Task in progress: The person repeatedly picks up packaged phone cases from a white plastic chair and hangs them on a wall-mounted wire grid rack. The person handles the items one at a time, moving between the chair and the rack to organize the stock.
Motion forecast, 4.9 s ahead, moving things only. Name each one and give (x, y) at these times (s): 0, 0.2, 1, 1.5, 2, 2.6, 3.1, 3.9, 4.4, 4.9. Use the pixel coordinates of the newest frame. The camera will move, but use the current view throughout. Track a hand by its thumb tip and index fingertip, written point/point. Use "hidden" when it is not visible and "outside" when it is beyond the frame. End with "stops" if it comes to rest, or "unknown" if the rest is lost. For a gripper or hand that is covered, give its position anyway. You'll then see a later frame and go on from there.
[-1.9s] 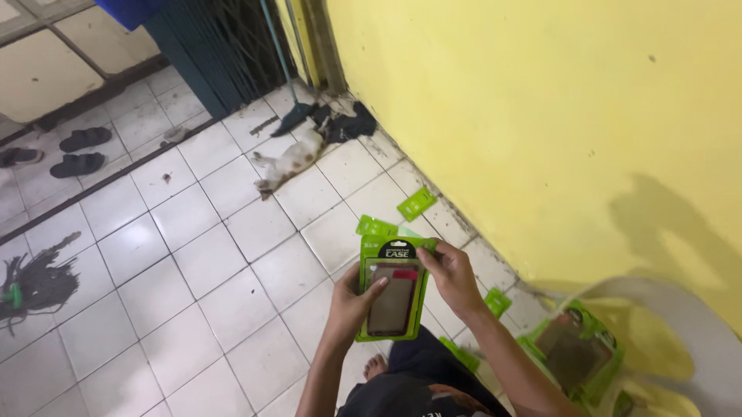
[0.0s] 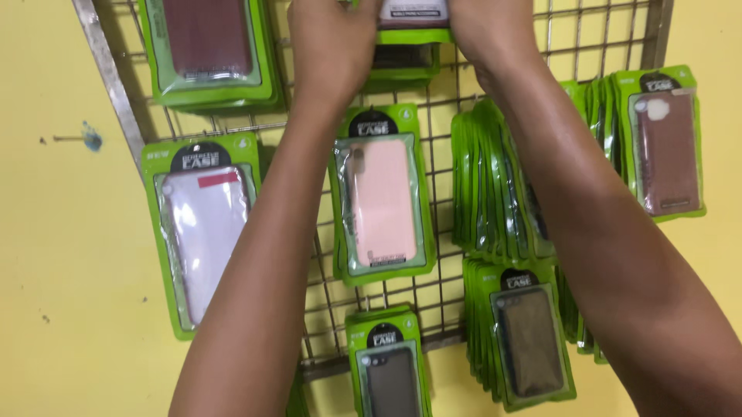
green-packaged clear phone case with red label: (412, 9) (391, 6) hidden hidden hidden hidden hidden hidden hidden hidden
right hand: outside/(449, 2) outside/(428, 2) unknown

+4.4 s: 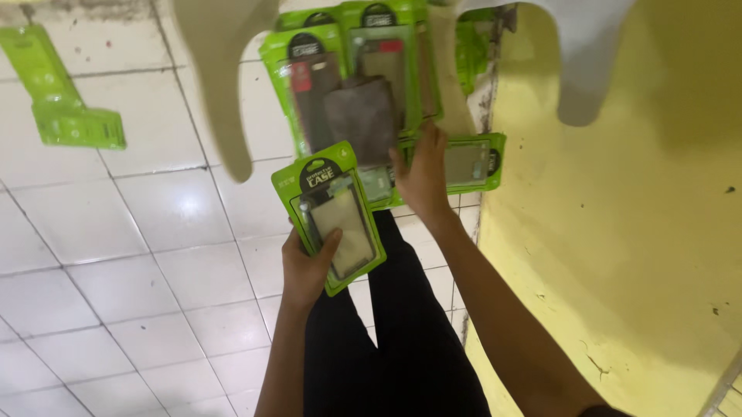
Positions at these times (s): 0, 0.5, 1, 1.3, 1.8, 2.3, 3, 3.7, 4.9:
green-packaged black-rimmed phone case with pale blue label: (332, 219) (310, 252) (277, 322) outside outside outside outside outside (345, 319)
dark gray cleaning cloth: (361, 119) (366, 119) (422, 273) hidden hidden hidden hidden hidden (327, 203)
left hand: (339, 233)/(333, 225) (303, 257)/(305, 248) (241, 342)/(260, 291) outside unknown
right hand: (393, 154)/(422, 123) (389, 130)/(405, 122) (416, 296)/(449, 259) unknown

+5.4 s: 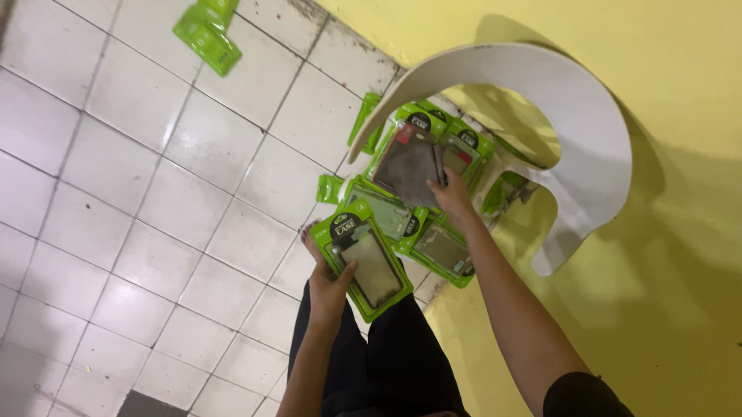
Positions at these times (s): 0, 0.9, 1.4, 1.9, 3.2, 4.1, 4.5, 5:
green-packaged black-rimmed phone case with pale blue label: (363, 261) (106, 375) outside outside hidden hidden hidden hidden
dark gray cleaning cloth: (413, 173) (397, 188) stops
left hand: (354, 264)/(346, 249) (59, 391)/(68, 364) outside outside unknown
right hand: (429, 181)/(437, 171) (112, 364)/(155, 351) outside outside unknown

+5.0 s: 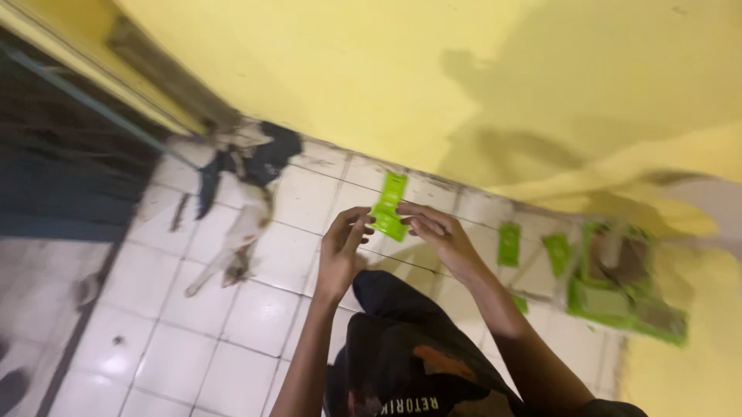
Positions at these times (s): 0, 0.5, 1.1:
left hand: (363, 225)/(369, 213) (480, 273)/(485, 266) (616, 282)/(605, 258)
right hand: (413, 224)/(400, 211) (566, 273)/(554, 264) (640, 268)/(661, 252)

